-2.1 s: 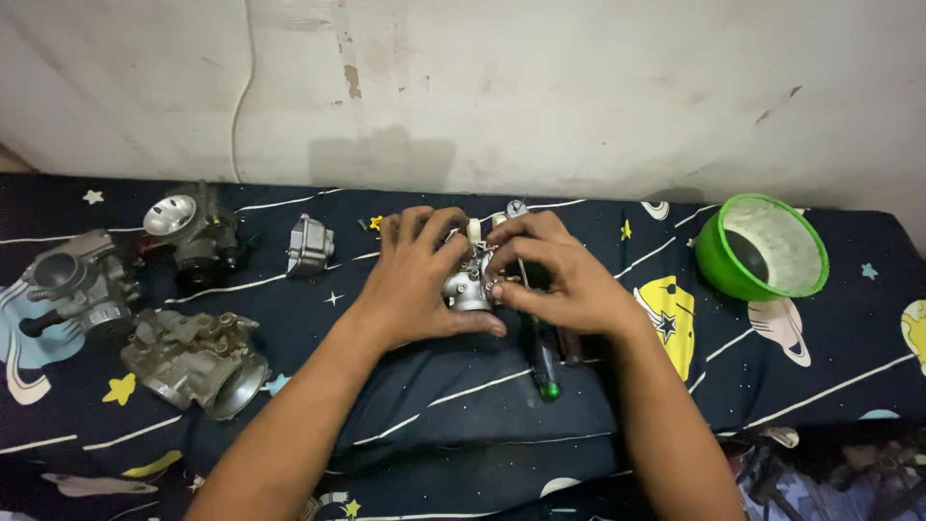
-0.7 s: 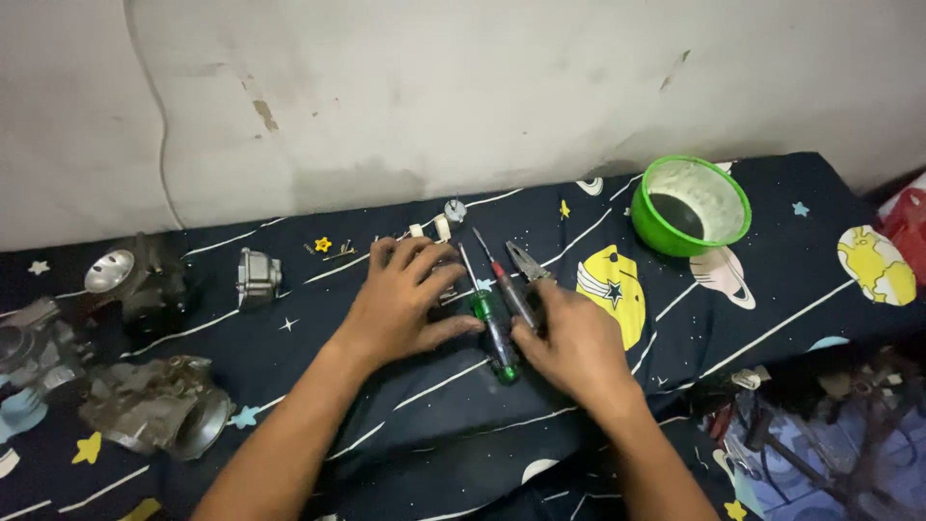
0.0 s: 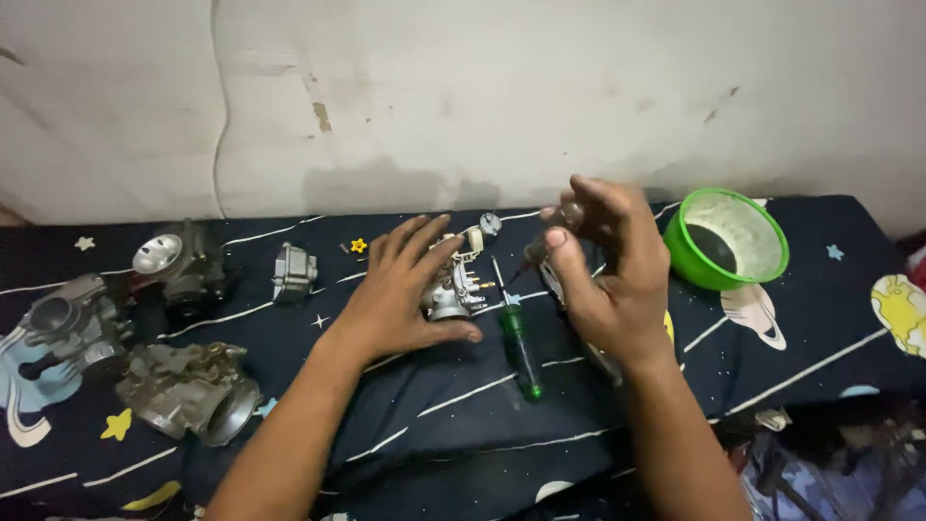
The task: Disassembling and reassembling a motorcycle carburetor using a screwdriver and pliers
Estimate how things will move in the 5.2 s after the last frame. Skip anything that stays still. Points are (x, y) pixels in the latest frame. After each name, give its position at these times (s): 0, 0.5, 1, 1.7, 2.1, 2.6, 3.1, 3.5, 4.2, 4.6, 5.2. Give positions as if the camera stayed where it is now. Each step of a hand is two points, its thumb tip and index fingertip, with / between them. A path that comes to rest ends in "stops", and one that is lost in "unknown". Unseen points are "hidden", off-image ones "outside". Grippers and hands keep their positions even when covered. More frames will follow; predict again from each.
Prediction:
dark red-handled screwdriver: (547, 240) (470, 215) (483, 221) (482, 222) (478, 223) (480, 230) (478, 238) (476, 239) (480, 238) stops
left hand: (476, 345)/(464, 241) (474, 343)/(470, 253) stops
right hand: (557, 232)/(577, 184) (490, 208)/(490, 160) (510, 219)/(520, 171) (512, 217)/(519, 175) (508, 223)/(516, 179) (464, 247)/(495, 208) (532, 239)/(509, 205) (508, 240)/(515, 203) (521, 234)/(518, 201) (501, 245)/(514, 213) (540, 239)/(512, 207)

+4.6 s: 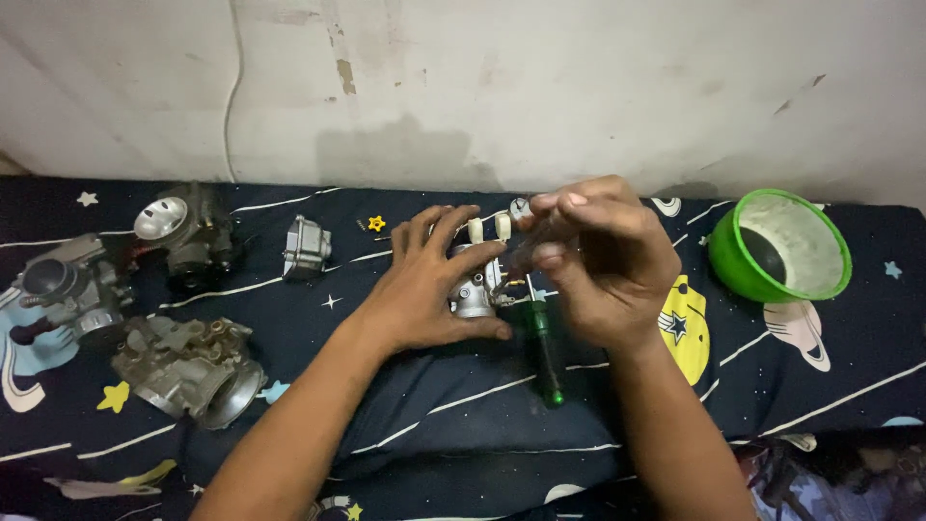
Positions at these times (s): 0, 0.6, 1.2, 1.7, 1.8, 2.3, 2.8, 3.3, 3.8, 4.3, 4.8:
right hand: (546, 246)/(569, 211) (597, 245)/(568, 205) (564, 251)/(568, 215) (544, 263)/(566, 230) (538, 260)/(565, 234) (573, 251)/(565, 211) (565, 249)/(564, 202) (539, 251)/(573, 219) (587, 250)/(566, 205) (548, 258)/(564, 219) (535, 256)/(577, 225)

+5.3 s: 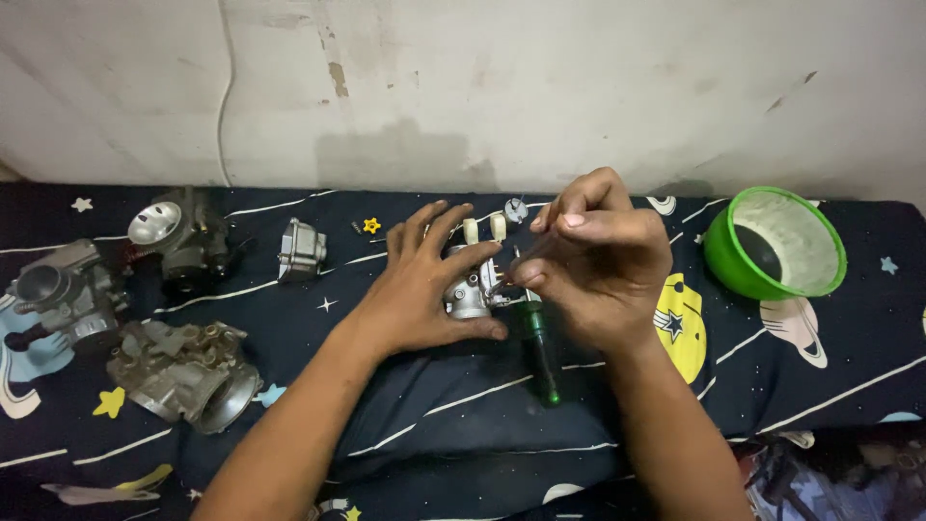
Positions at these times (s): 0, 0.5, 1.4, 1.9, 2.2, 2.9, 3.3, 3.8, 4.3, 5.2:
right hand: (523, 267)/(575, 231) (574, 263)/(559, 221) (524, 264)/(551, 231) (511, 266)/(552, 219) (513, 269)/(554, 217) (535, 257)/(547, 208) (519, 258)/(556, 220) (508, 255)/(554, 218) (568, 239)/(563, 189) (541, 260)/(558, 211)

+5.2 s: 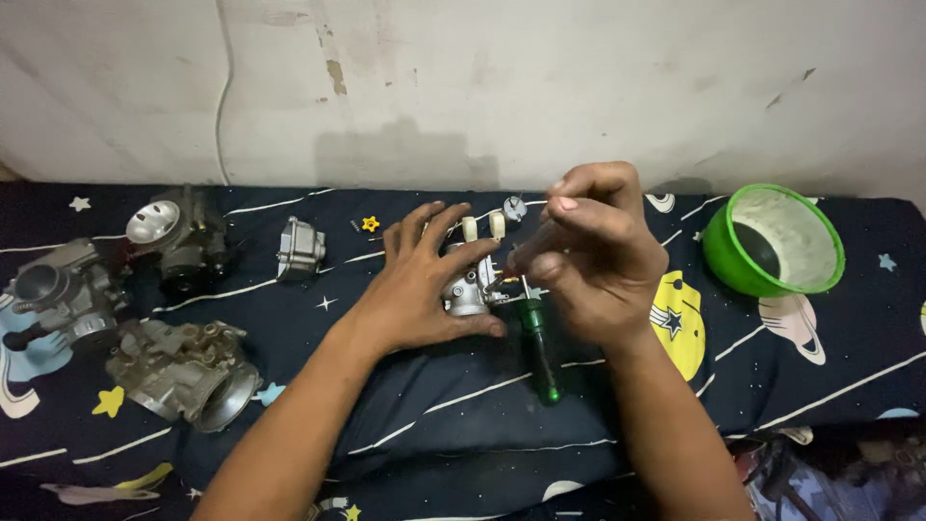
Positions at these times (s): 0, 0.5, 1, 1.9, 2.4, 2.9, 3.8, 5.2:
right hand: (542, 258)/(558, 209) (563, 246)/(560, 192) (530, 256)/(556, 221) (558, 246)/(558, 201) (526, 253)/(564, 212) (523, 265)/(566, 215) (537, 253)/(550, 198) (556, 254)/(562, 209)

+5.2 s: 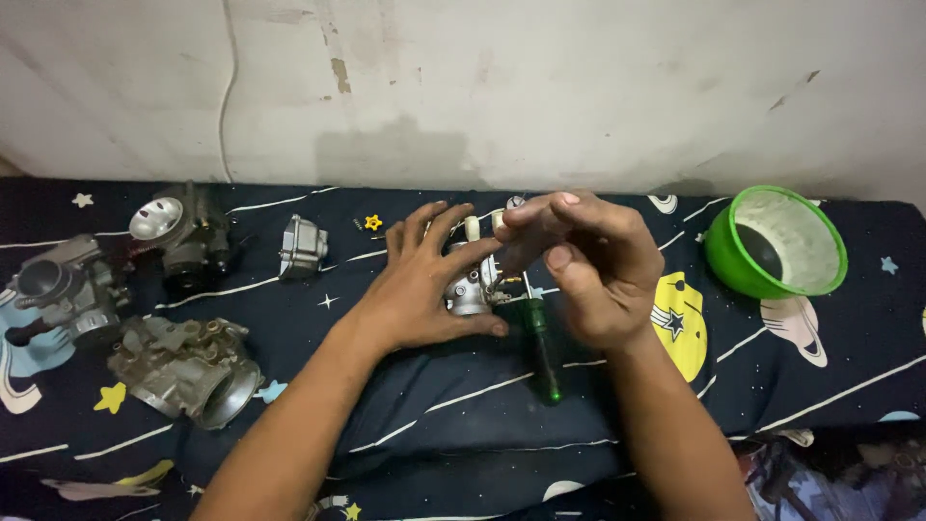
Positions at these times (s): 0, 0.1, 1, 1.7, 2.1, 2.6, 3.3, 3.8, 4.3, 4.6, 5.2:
dark red-handled screwdriver: (525, 243) (525, 243) (543, 237) (525, 243) (531, 241) (534, 240) (531, 241) (538, 243) (532, 239) (524, 243) (537, 244)
right hand: (559, 253)/(565, 208) (552, 252)/(562, 210) (515, 246)/(567, 204) (549, 248)/(562, 201) (530, 247)/(566, 205) (543, 254)/(565, 200) (532, 253)/(560, 203) (528, 259)/(569, 214) (564, 248)/(555, 196) (538, 254)/(550, 211) (523, 257)/(563, 216)

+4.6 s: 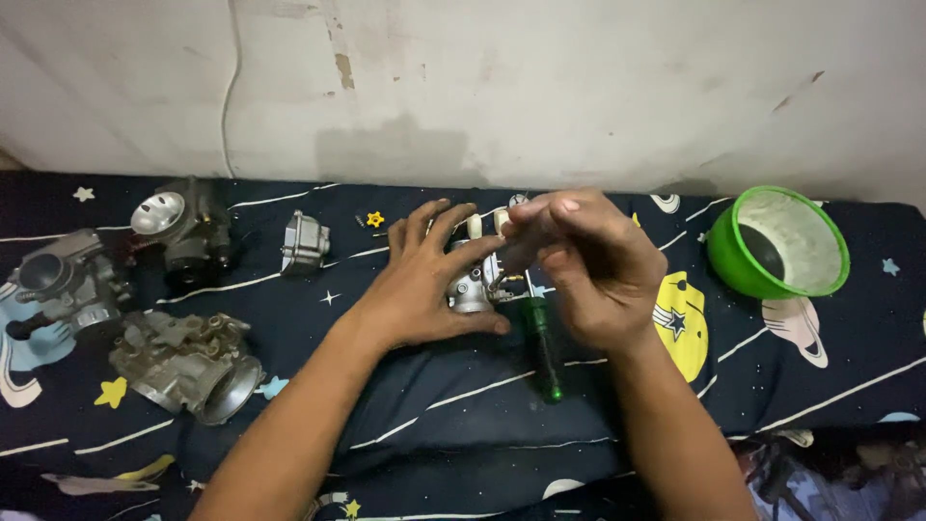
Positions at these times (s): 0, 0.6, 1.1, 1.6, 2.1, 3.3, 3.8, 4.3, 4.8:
right hand: (544, 251)/(556, 208) (528, 254)/(569, 213) (570, 251)/(558, 213) (543, 251)/(559, 216) (533, 259)/(564, 211) (534, 256)/(564, 220) (580, 244)/(562, 202) (554, 255)/(560, 220) (541, 246)/(563, 218)

